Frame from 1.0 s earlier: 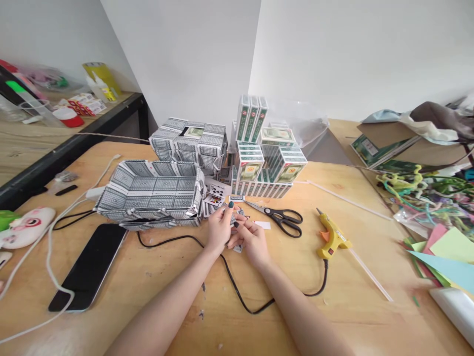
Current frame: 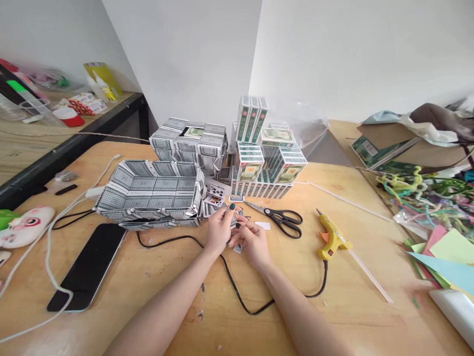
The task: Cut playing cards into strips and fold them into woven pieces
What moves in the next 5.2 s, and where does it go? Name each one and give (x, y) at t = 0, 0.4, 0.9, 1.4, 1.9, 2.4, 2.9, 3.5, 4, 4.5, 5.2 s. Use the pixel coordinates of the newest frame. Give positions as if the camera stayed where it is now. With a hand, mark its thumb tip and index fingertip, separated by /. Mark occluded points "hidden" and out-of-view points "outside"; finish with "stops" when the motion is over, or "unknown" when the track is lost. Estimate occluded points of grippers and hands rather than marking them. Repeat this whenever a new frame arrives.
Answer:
playing card piece with black pips: (234, 222) (235, 220) (232, 221) (238, 223) (233, 221) (232, 220) (233, 220) (231, 219) (235, 218) (239, 214) (240, 212)
left hand: (235, 207)/(240, 210) (236, 208)/(241, 210) (231, 206)/(237, 208) (239, 214)/(246, 217) (231, 206)/(237, 207) (231, 206)/(236, 207) (232, 207)/(238, 208) (230, 206)/(237, 204) (235, 207)/(240, 201) (234, 207)/(241, 207) (236, 209)/(236, 217)
right hand: (238, 227)/(233, 229) (237, 224)/(234, 231) (238, 225)/(232, 229) (239, 225)/(234, 227) (239, 225)/(236, 229) (239, 225)/(233, 232) (238, 226)/(238, 230) (233, 232)/(233, 221) (237, 224)/(233, 219) (249, 218)/(241, 231) (247, 217)/(244, 227)

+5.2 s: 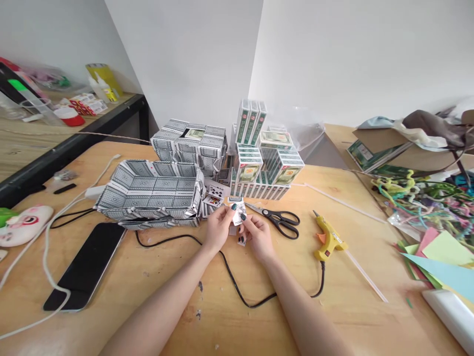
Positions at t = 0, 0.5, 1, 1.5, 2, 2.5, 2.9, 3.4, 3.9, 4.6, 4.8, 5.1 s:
black-handled scissors: (273, 217) (273, 217) (273, 217) (269, 216) (274, 217) (276, 232) (258, 230) (256, 245) stops
playing card piece with black pips: (238, 213) (242, 212) (240, 212) (243, 212) (245, 214) (239, 205) (233, 202) (230, 203) (232, 204) (236, 209) stops
left hand: (235, 210)/(235, 218) (236, 212)/(235, 222) (234, 213)/(234, 219) (237, 215)/(232, 224) (239, 217)/(234, 227) (236, 211)/(234, 219) (229, 207)/(225, 216) (224, 205)/(223, 215) (229, 209)/(225, 219) (234, 211)/(233, 218) stops
right hand: (245, 218)/(243, 227) (247, 218)/(244, 225) (244, 218)/(243, 225) (279, 212)/(275, 222) (286, 226)/(285, 226) (278, 239)/(282, 246) (255, 241)/(263, 247) (258, 255)/(257, 262) (252, 257)/(250, 264) (255, 254)/(252, 265) stops

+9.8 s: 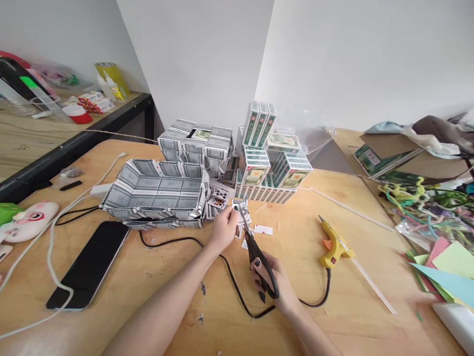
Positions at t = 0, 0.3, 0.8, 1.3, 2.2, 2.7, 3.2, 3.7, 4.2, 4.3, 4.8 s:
black-handled scissors: (254, 249) (254, 249) (258, 245) (279, 227) (302, 227) stops
playing card piece with black pips: (240, 212) (240, 212) (244, 219) (243, 216) (246, 218) (256, 213) (262, 215) (258, 228) (283, 229) (279, 232) (258, 241)
left hand: (236, 211)/(234, 221) (238, 212)/(235, 221) (243, 217)/(241, 228) (243, 215)/(241, 225) (248, 221)/(246, 222) (229, 212)/(234, 221) (244, 232)/(236, 244) (238, 238)/(235, 226) (236, 243)/(238, 239) (234, 243)/(236, 240) (244, 241)/(242, 230)
right hand: (253, 259)/(256, 269) (252, 259)/(256, 271) (256, 255)/(259, 265) (281, 239)/(283, 237) (254, 215)/(254, 220) (261, 216)/(261, 218) (267, 222)/(266, 224) (260, 227)/(257, 227) (285, 237)/(283, 238) (281, 240)/(279, 240) (264, 244)/(259, 237)

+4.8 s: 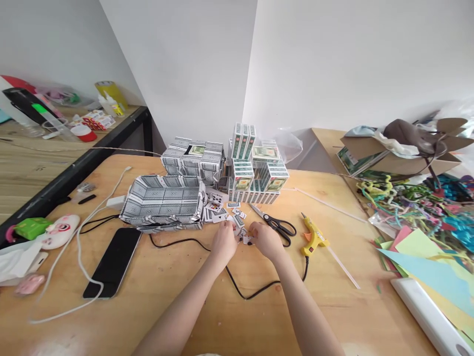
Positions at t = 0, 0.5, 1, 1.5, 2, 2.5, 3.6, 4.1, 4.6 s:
playing card piece with black pips: (247, 236) (240, 238) (240, 238) (240, 238) (240, 238) (240, 238) (238, 240) (242, 241) (245, 240)
gray patterned card strip: (233, 205) (233, 205) (233, 205) (235, 208) (237, 211) (236, 222) (236, 222) (238, 222) (242, 222)
left hand: (238, 237)/(236, 228) (236, 244)/(239, 236) (229, 228)/(235, 222) (239, 218)/(243, 209) (241, 226)/(244, 214) (234, 246)/(237, 246) (231, 242)/(239, 239) (240, 227)/(235, 223) (239, 229)/(235, 224)
right hand: (255, 239)/(251, 234) (255, 222)/(253, 224) (244, 222)/(241, 215) (257, 227)/(254, 227) (257, 226)/(252, 224) (244, 219)/(240, 221) (247, 241)/(241, 244) (249, 243)/(249, 243) (251, 242)/(249, 243)

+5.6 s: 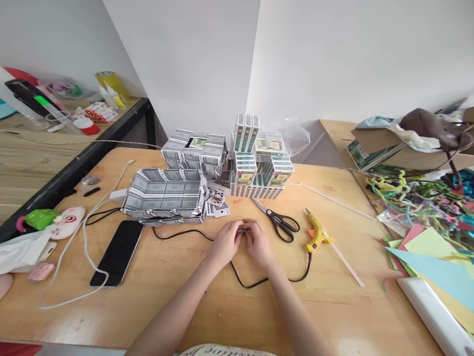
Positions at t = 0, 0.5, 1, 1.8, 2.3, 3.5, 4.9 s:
playing card piece with black pips: (244, 230) (244, 226) (242, 223) (239, 224) (240, 225) hidden (181, 199)
left hand: (239, 234)/(245, 226) (239, 229)/(245, 224) (236, 225)/(243, 223) (232, 226)/(236, 223) (232, 226)/(238, 222) (179, 198)/(185, 191) (222, 244)/(217, 263)
right hand: (250, 234)/(243, 229) (254, 230)/(245, 224) (252, 227)/(245, 223) (251, 226)/(245, 225) (249, 227)/(244, 227) (259, 224)/(252, 226) (229, 195)/(228, 195)

